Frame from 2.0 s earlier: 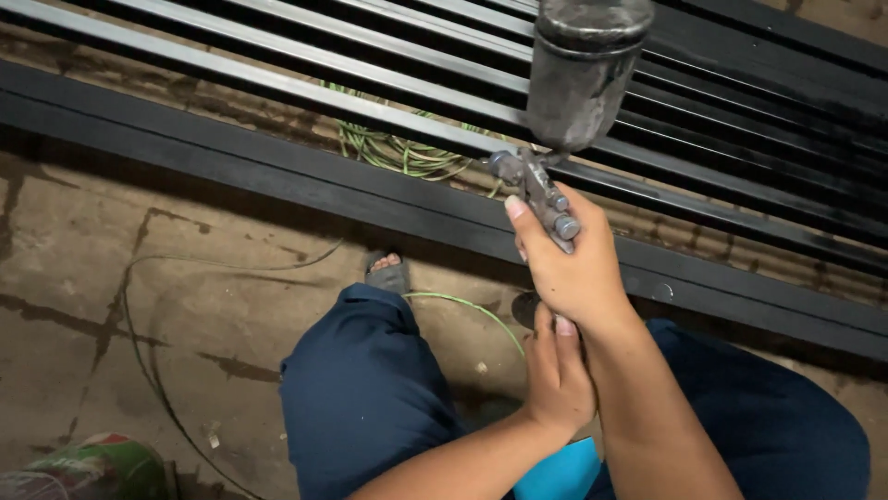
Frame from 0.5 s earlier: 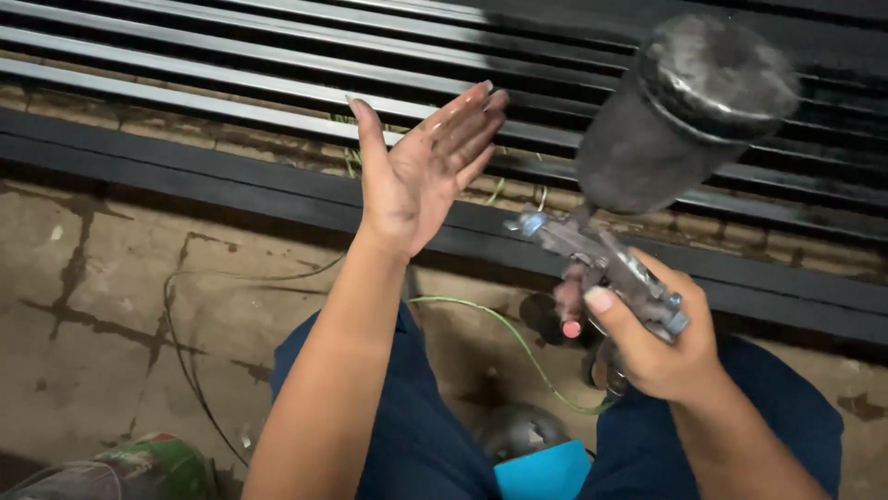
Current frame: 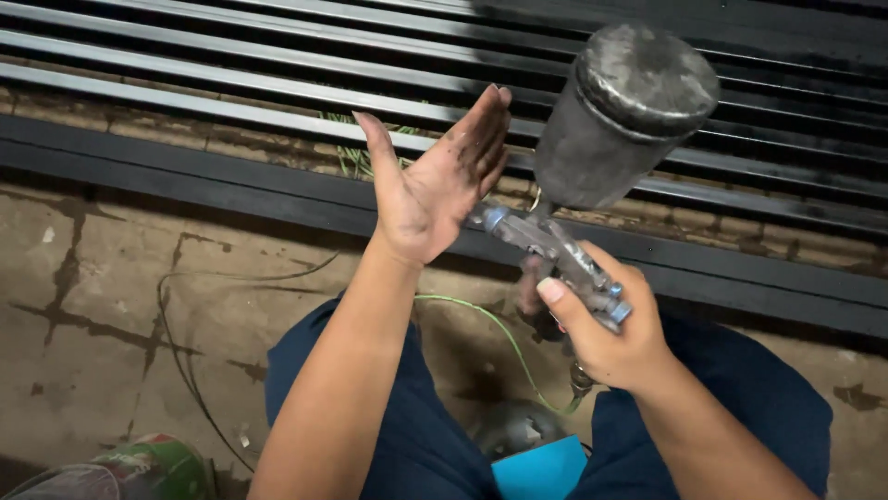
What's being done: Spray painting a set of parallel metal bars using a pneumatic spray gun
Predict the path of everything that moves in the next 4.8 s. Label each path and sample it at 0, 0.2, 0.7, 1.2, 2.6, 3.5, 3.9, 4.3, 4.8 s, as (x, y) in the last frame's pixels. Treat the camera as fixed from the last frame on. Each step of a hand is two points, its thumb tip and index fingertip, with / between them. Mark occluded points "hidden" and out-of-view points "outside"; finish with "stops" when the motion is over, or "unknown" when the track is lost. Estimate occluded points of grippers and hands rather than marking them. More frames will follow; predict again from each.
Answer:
metal spray gun with paint cup: (547, 240) (537, 243) (533, 244) (533, 253) (601, 208) (578, 210) (520, 201) (477, 186) (547, 197)
round metal paint cup lid: (648, 78) (631, 87) (631, 90) (619, 99) (744, 50) (688, 57) (564, 44) (479, 44) (626, 46)
thin green air hose: (494, 318) (494, 318) (490, 315) (489, 318) (470, 303) (483, 310) (454, 311) stops
left hand: (356, 123)/(495, 90) (355, 124)/(493, 98) (355, 128)/(489, 100) (354, 129)/(487, 102) (574, 314)/(586, 306) (605, 370)/(603, 373) (585, 382)/(560, 383) (569, 357)/(573, 368) (577, 347)/(574, 330)
right hand: (545, 279)/(528, 272) (532, 288)/(520, 264) (529, 288)/(516, 267) (537, 298)/(513, 268) (588, 228)/(580, 254) (560, 244)/(555, 231) (491, 222)/(497, 258) (441, 208)/(436, 235) (520, 217)/(508, 237)

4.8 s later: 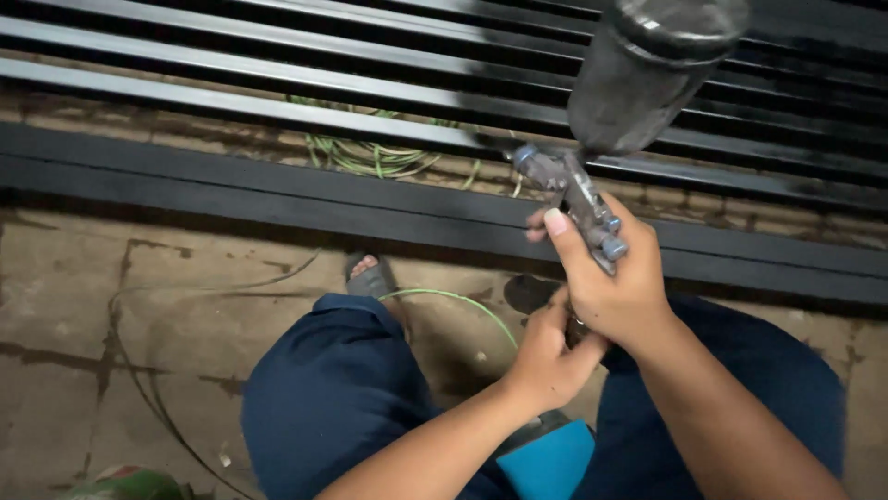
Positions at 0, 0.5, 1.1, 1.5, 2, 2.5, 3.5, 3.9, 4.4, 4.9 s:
metal spray gun with paint cup: (574, 183) (600, 136) (598, 144) (583, 143) (604, 164) (580, 176) (615, 130) (665, 97) (574, 166) (563, 193)
round metal paint cup lid: (680, 19) outside outside outside (749, 1) (689, 5) hidden hidden (684, 1) (670, 9)
thin green air hose: (469, 301) (489, 292) (490, 296) (487, 296) (494, 297) (495, 297) (490, 298) (487, 291) (488, 298) (474, 309)
left hand: (606, 335)/(599, 317) (603, 261)/(591, 250) (601, 257)/(591, 243) (595, 261)/(577, 255) (615, 276)/(604, 261) (608, 285)/(594, 254) (597, 324)/(593, 299) (601, 307)/(596, 276) (600, 321)/(597, 314) (561, 320)/(595, 308)
right hand: (555, 206)/(540, 227) (657, 208)/(637, 183) (613, 204)/(640, 208) (593, 223)/(653, 157) (555, 206)/(559, 249) (551, 215)/(552, 254) (588, 177)/(564, 169) (626, 148)/(601, 123) (568, 215)/(542, 191) (543, 221)/(546, 246)

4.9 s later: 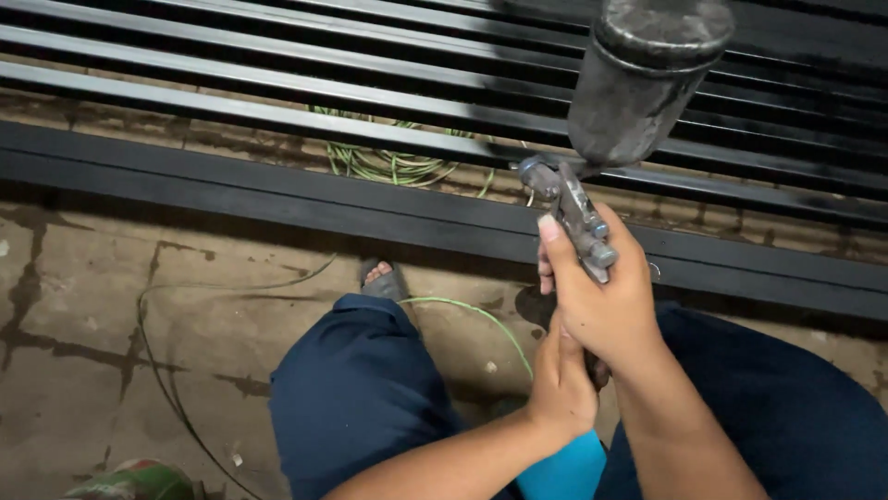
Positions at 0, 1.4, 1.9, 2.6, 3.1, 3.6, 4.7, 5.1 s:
metal spray gun with paint cup: (569, 199) (526, 175) (536, 179) (543, 178) (548, 207) (565, 224) (588, 278) (588, 286)
round metal paint cup lid: (666, 26) (581, 27) (595, 33) (645, 23) (671, 53) (737, 121) (802, 282) outside
thin green air hose: (483, 311) (462, 307) (468, 308) (466, 306) (470, 306) (463, 317) stops
left hand: (567, 323)/(601, 313) (537, 304)/(568, 317) (542, 305)/(573, 291) (562, 317)/(557, 268) (581, 312)/(579, 295) (575, 317)/(556, 273) (555, 348)/(564, 259) (557, 344)/(568, 270)
right hand: (548, 224)/(551, 248) (505, 202)/(496, 205) (517, 209)/(510, 195) (509, 236)/(515, 200) (537, 261)/(528, 227) (758, 198)/(830, 105) (720, 327)/(810, 211) outside

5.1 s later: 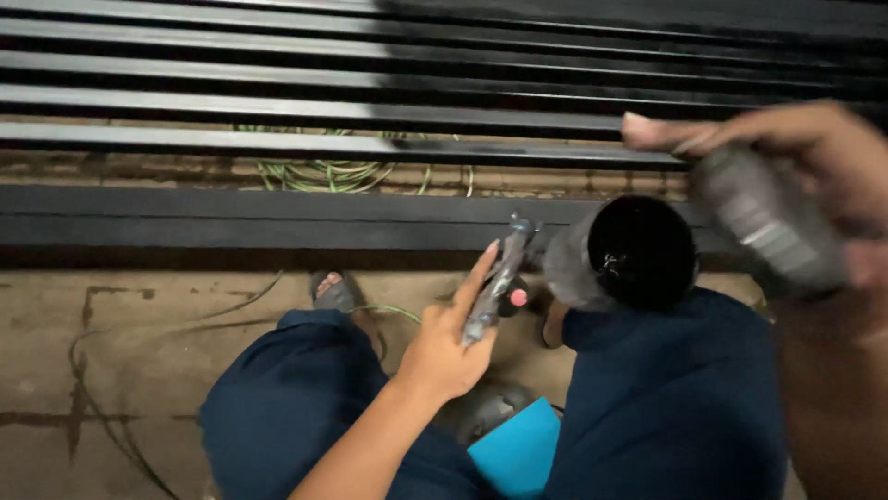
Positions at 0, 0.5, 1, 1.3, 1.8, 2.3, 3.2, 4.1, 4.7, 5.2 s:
metal spray gun with paint cup: (508, 261) (494, 268) (501, 268) (502, 267) (504, 267) (505, 266) (514, 253) (635, 253) (616, 314) (546, 266)
round metal paint cup lid: (766, 219) (786, 188) (653, 251) (642, 253) (649, 253) (644, 253) (654, 232) (661, 228) (651, 271) (628, 226)
thin green air hose: (395, 310) (414, 298) (407, 300) (407, 299) (405, 300) (406, 300) (409, 301) (454, 301) (482, 308) (506, 315)
left hand: (488, 321)/(488, 249) (477, 328)/(479, 259) (479, 329)/(484, 254) (479, 327)/(483, 251) (476, 326)/(485, 251) (479, 325)/(489, 254) (487, 318)/(491, 251) (774, 372)/(768, 187) (755, 367)/(732, 253) (548, 359)/(461, 251)
right hand: (855, 273)/(713, 147) outside/(715, 150) (632, 333)/(632, 184) (621, 328)/(624, 190) (626, 317)/(627, 195) (618, 319)/(628, 199) (637, 317)/(668, 163) (569, 298)/(630, 191) (549, 316)/(600, 200) (580, 290)/(646, 167)

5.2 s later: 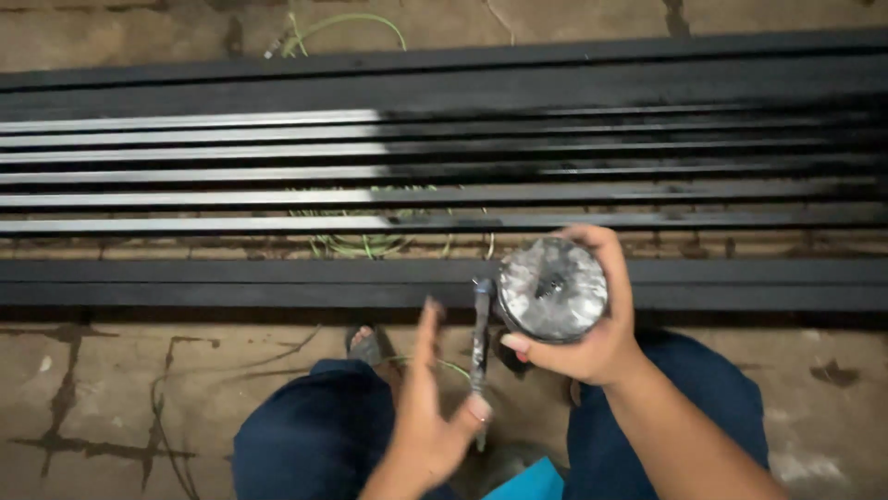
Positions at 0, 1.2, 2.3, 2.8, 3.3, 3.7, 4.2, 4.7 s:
metal spray gun with paint cup: (483, 322) (477, 271) (470, 244) (449, 246) (446, 253) (467, 247) (470, 266) (460, 269)
round metal paint cup lid: (552, 287) (519, 157) (480, 120) (442, 126) (434, 132) (479, 121) (509, 139) (481, 143)
thin green air hose: (447, 364) (399, 353) (424, 360) (426, 360) (429, 358) (423, 351) (422, 356) (438, 366)
left hand: (480, 404)/(428, 309) (519, 337)/(473, 277) (530, 362)/(528, 355) (524, 358)/(527, 347) (527, 362)/(529, 353) (526, 371)/(524, 330) (451, 287)/(469, 277) (444, 264)/(444, 283)
right hand: (513, 343)/(566, 237) (475, 329)/(467, 289) (435, 278)/(436, 280) (419, 275)/(435, 300) (419, 280)/(429, 296) (443, 277)/(440, 269) (456, 302)/(452, 287) (458, 297)/(445, 280)

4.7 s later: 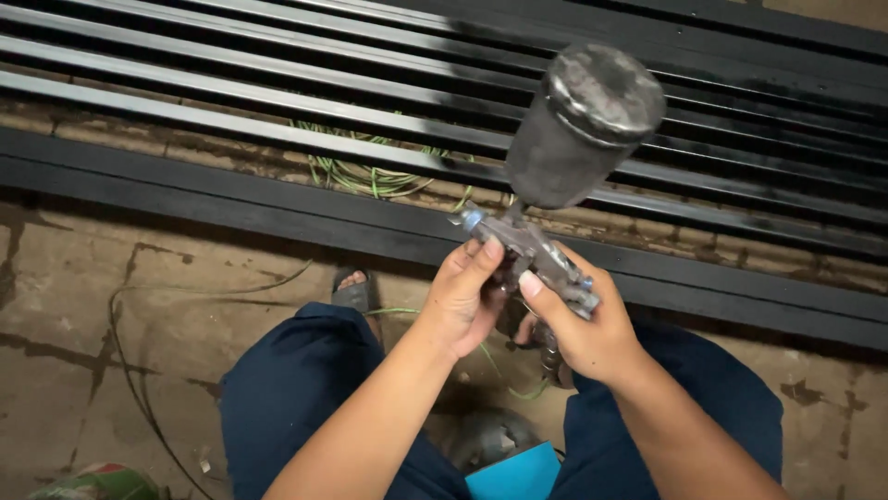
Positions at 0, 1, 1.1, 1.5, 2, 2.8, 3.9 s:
metal spray gun with paint cup: (527, 243) (535, 232) (542, 221) (547, 222) (545, 220) (543, 219) (510, 230)
round metal paint cup lid: (605, 92) (611, 89) (628, 86) (628, 84) (644, 85) (635, 79) (555, 84)
thin green air hose: (487, 351) (404, 322) (526, 382) (523, 368) (519, 369) (523, 375) (413, 319)
left hand: (507, 232)/(499, 255) (587, 301)/(618, 283) (573, 298)/(620, 289) (566, 291)/(608, 290) (562, 299)/(607, 284) (554, 290)/(630, 279) (557, 299)/(574, 270)
right hand: (526, 277)/(508, 252) (533, 292)/(526, 288) (540, 286)/(537, 297) (544, 287)/(532, 275) (545, 281)/(532, 270) (545, 285)/(551, 289) (512, 283)/(529, 292)

